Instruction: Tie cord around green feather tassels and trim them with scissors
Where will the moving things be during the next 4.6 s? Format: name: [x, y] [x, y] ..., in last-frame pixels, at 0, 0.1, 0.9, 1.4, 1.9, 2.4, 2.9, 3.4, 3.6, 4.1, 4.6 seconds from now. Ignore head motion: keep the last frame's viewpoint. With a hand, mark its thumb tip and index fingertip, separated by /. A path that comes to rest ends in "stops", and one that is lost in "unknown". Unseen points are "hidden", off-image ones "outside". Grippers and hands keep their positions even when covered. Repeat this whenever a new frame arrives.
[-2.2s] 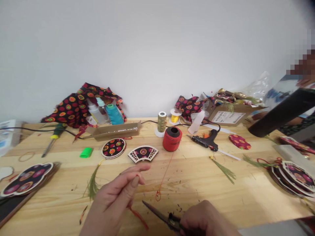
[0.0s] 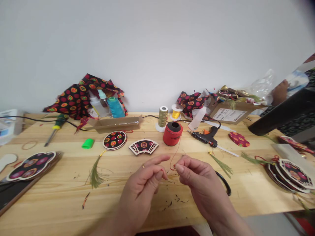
short red cord: [163, 172] [169, 177] [160, 164] [161, 163] [161, 163] [162, 161] [161, 161] [160, 179] [165, 183] [164, 183] [155, 186]
thin red thread: [172, 163] [174, 159] [170, 165] [172, 162] [172, 164] [173, 163] [170, 159] [177, 177] [176, 172] [171, 175] [170, 174]
left hand: [162, 171]/[166, 182] [167, 176]/[172, 187] [161, 166]/[163, 175] [163, 164]/[164, 175] [162, 163]/[162, 175] [162, 161]/[164, 172] [162, 163]/[165, 172] [166, 178]/[168, 186] [172, 183]/[175, 193] [168, 183]/[167, 195] [159, 184]/[160, 201]
right hand: [175, 165]/[178, 173] [176, 164]/[179, 174] [190, 156]/[188, 164] [190, 152]/[190, 160] [189, 157]/[190, 155] [192, 158]/[188, 155] [191, 173]/[191, 184] [186, 197]/[181, 202] [177, 213]/[173, 219] [181, 182]/[162, 165] [182, 163]/[181, 169]

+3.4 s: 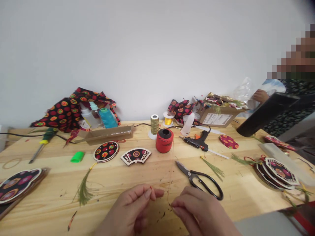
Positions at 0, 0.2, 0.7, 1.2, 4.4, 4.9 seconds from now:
black scissors: [194, 178] [194, 178] [194, 178] [194, 178] hidden [175, 202]
short red cord: [151, 189] [156, 192] [154, 193] [145, 197] [147, 177] [143, 205]
thin red thread: [168, 186] [168, 180] [161, 184] [161, 183] [162, 165] [163, 166]
left hand: [157, 187]/[159, 196] [162, 192]/[166, 203] [158, 192]/[158, 206] [148, 195]/[151, 213] [150, 178]/[151, 192] [150, 181]/[151, 196]
right hand: [177, 206]/[173, 212] [171, 225]/[167, 232] [171, 190]/[152, 174] [173, 170]/[172, 177] unknown

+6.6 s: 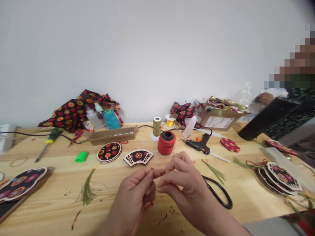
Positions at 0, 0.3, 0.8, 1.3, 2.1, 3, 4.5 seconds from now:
short red cord: [150, 204] [151, 206] [161, 175] [161, 174] [159, 208] [155, 173] [127, 159]
thin red thread: [158, 178] [161, 175] [166, 172] [164, 172] [165, 171] [164, 162] [155, 167]
left hand: [155, 171]/[159, 180] [159, 172]/[162, 190] [164, 173]/[164, 188] [167, 175]/[165, 193] [168, 174]/[169, 182] [155, 160]/[157, 160] [125, 156]/[126, 150]
right hand: [163, 181]/[161, 191] [165, 172]/[165, 182] [167, 168]/[162, 164] [163, 176]/[163, 173] [163, 166]/[166, 174] [178, 177]/[173, 166] [189, 173]/[182, 177]

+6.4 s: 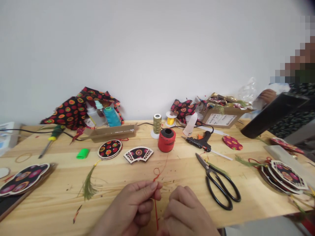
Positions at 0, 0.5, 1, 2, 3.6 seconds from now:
short red cord: [156, 208] [152, 197] [147, 211] [144, 225] [143, 226]
thin red thread: [163, 167] [159, 160] [159, 162] [164, 170] [162, 168]
left hand: [160, 185]/[158, 196] [156, 174]/[157, 176] [157, 174]/[158, 181] [159, 184]/[161, 195] [156, 187]/[153, 209]
right hand: [154, 225]/[163, 232] outside [160, 235]/outside [194, 168]/[189, 165] unknown

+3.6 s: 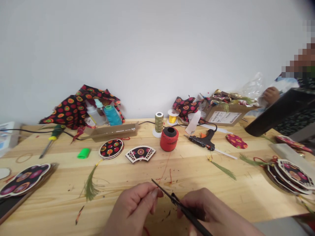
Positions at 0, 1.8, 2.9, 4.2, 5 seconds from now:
short red cord: [147, 230] [145, 203] [166, 185] [160, 184] [156, 173]
thin red thread: [165, 168] [182, 161] [182, 161] [184, 162] [182, 150]
left hand: [159, 188]/[157, 211] [149, 175]/[152, 169] [135, 177]/[140, 172] [162, 187]/[164, 195] [158, 175]/[159, 176]

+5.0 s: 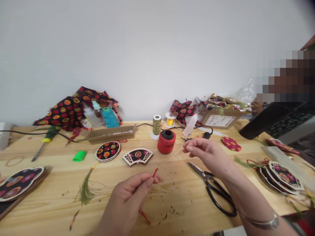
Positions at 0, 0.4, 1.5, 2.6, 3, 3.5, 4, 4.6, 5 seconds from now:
short red cord: [154, 176] [163, 166] [147, 195] [163, 176] [154, 187] [162, 174] [166, 177] [162, 202] [169, 188]
thin red thread: [179, 153] [169, 168] [158, 170] [166, 164] [165, 162] [164, 164] [171, 162] [164, 166] [165, 154]
left hand: [155, 177]/[156, 178] [164, 166]/[174, 164] [151, 163]/[155, 164] [162, 179]/[166, 184] [159, 176]/[162, 179] [163, 181]/[170, 183] [152, 176]/[156, 161] [165, 183]/[167, 186] [170, 167]/[172, 167]
right hand: [186, 146]/[187, 151] [168, 163]/[169, 169] [164, 180]/[164, 187] [172, 170]/[171, 179] [174, 161]/[171, 168] [161, 174]/[164, 177] [177, 162]/[180, 168] [165, 219]/[164, 226] [169, 215]/[172, 219]

